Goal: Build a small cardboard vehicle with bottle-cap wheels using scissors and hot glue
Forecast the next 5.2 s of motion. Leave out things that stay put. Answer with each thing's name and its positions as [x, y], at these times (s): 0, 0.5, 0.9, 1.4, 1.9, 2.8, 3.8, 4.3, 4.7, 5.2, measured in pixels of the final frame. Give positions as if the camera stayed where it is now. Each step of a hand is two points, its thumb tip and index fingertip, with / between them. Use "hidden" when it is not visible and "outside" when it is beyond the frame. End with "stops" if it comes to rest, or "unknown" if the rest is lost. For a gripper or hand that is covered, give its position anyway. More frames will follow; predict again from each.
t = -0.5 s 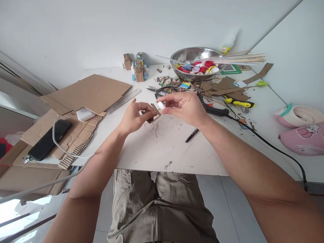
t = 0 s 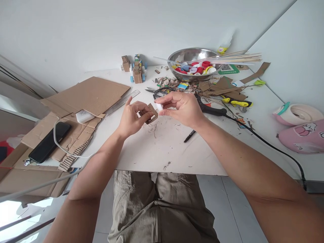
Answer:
black hot glue gun: [208, 108] [208, 108] [208, 108] [208, 108] [208, 108] [215, 89] [198, 97] stops
left hand: [152, 113]/[149, 119] [151, 112]/[149, 118] [152, 113]/[150, 120] [151, 113]/[148, 119] [148, 111]/[146, 117] [146, 111]/[146, 118] [144, 109]/[142, 115] stops
right hand: [151, 115]/[153, 105] [150, 114]/[153, 104] [151, 116]/[152, 109] [152, 115]/[153, 107] [154, 111]/[155, 95] [205, 99]/[206, 91] [198, 101]/[192, 117] [197, 103]/[200, 119] [197, 102]/[193, 118] [198, 104]/[196, 119]

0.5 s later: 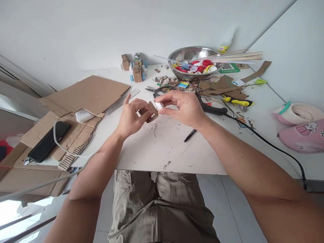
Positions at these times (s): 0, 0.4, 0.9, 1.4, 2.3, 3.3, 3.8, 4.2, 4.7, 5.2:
white bottle cap: [158, 107] [159, 108] [160, 107] [160, 106] [156, 107] [155, 103] [156, 103] [156, 103] [156, 104] [154, 101]
small cardboard vehicle body: [152, 113] [152, 114] [153, 113] [152, 112] [150, 112] [149, 109] stops
black hot glue gun: [209, 107] [209, 107] [209, 107] [209, 107] [216, 88] [199, 96] stops
left hand: [151, 111]/[149, 118] [153, 112]/[150, 119] [151, 112]/[148, 118] [148, 110]/[146, 117] [146, 110]/[146, 118] [144, 108]/[143, 114] [143, 108]/[145, 114] [143, 108]/[143, 114] [144, 108]/[143, 114] [144, 106]/[140, 114]
right hand: [150, 113]/[153, 104] [151, 115]/[153, 108] [152, 114]/[153, 106] [154, 111]/[156, 94] [206, 98]/[207, 90] [199, 100]/[193, 116] [198, 102]/[200, 118] [198, 101]/[194, 117] stops

